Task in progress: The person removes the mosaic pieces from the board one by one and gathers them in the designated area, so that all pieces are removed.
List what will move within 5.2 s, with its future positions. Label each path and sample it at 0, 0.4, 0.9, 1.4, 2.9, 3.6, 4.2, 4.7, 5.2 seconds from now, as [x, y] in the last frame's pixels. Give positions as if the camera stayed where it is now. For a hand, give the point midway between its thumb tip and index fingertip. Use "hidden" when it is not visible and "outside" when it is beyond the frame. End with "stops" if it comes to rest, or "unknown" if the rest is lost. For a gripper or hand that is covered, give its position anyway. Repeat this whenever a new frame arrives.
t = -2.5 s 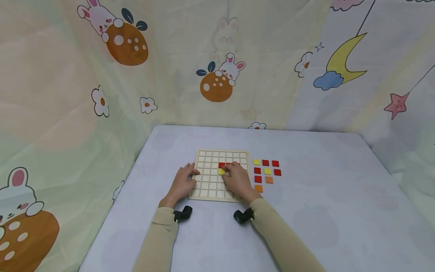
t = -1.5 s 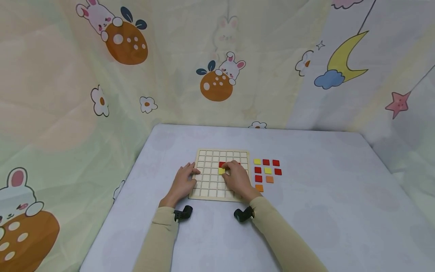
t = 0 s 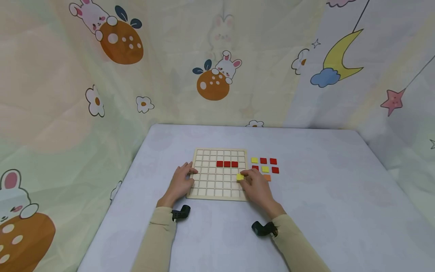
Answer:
yellow square mosaic tile: [240, 177] [251, 179] [264, 178] [271, 177] [276, 178] stops
right hand: [242, 178] [253, 179] [267, 178] [275, 178] [281, 178] [280, 179] [279, 174] [262, 173] [246, 167]

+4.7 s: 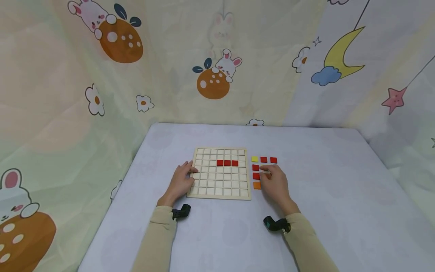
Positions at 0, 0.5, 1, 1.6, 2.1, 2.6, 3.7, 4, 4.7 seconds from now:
red square mosaic tile: [235, 163] [235, 163] [235, 163] [235, 163] [235, 163] [234, 163] [248, 171] [255, 174] [262, 179]
right hand: [262, 172] [247, 166] [238, 164] [236, 165] [236, 164] [236, 164] [249, 172] [256, 176] [265, 180]

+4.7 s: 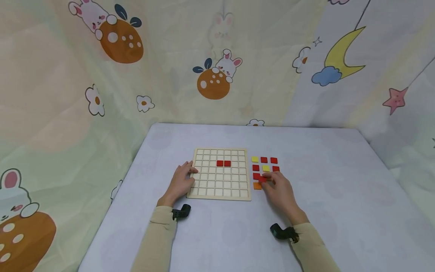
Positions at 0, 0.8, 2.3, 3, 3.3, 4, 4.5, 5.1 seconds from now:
red square mosaic tile: [262, 179] [267, 183] stops
right hand: [265, 180] [271, 184] [272, 179] [258, 176] [250, 173] [231, 167] [230, 165] [229, 164]

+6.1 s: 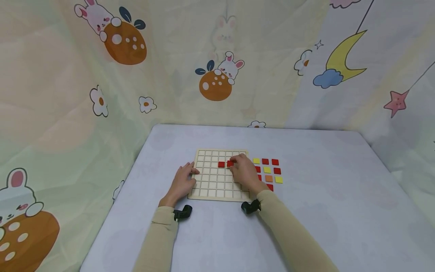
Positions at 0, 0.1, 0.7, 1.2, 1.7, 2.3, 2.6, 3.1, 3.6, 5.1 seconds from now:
red square mosaic tile: [230, 163] [231, 164] [239, 171] [248, 174] [259, 178] [270, 182] [273, 184] [279, 184] [281, 186] [280, 189]
right hand: [231, 164] [232, 164] [240, 171] [250, 175] [261, 180] [273, 184] [276, 185] [283, 185] [285, 187] [282, 182]

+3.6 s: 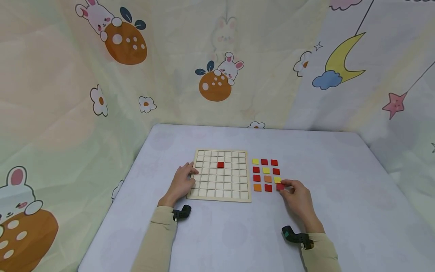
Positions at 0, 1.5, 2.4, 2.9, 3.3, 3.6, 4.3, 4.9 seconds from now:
right hand: [284, 188] [280, 182] [244, 177] [231, 172] [229, 167] [226, 166] stops

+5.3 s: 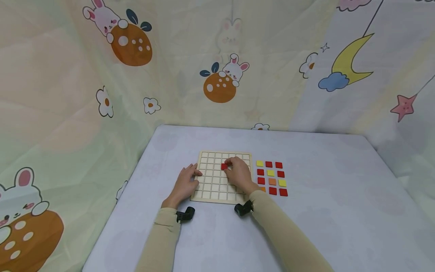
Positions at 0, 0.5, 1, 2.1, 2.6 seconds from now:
red square mosaic tile: [224, 166] [227, 166] [235, 173] [259, 190] [262, 196]
right hand: [226, 167] [229, 167] [236, 173] [260, 193] [264, 198]

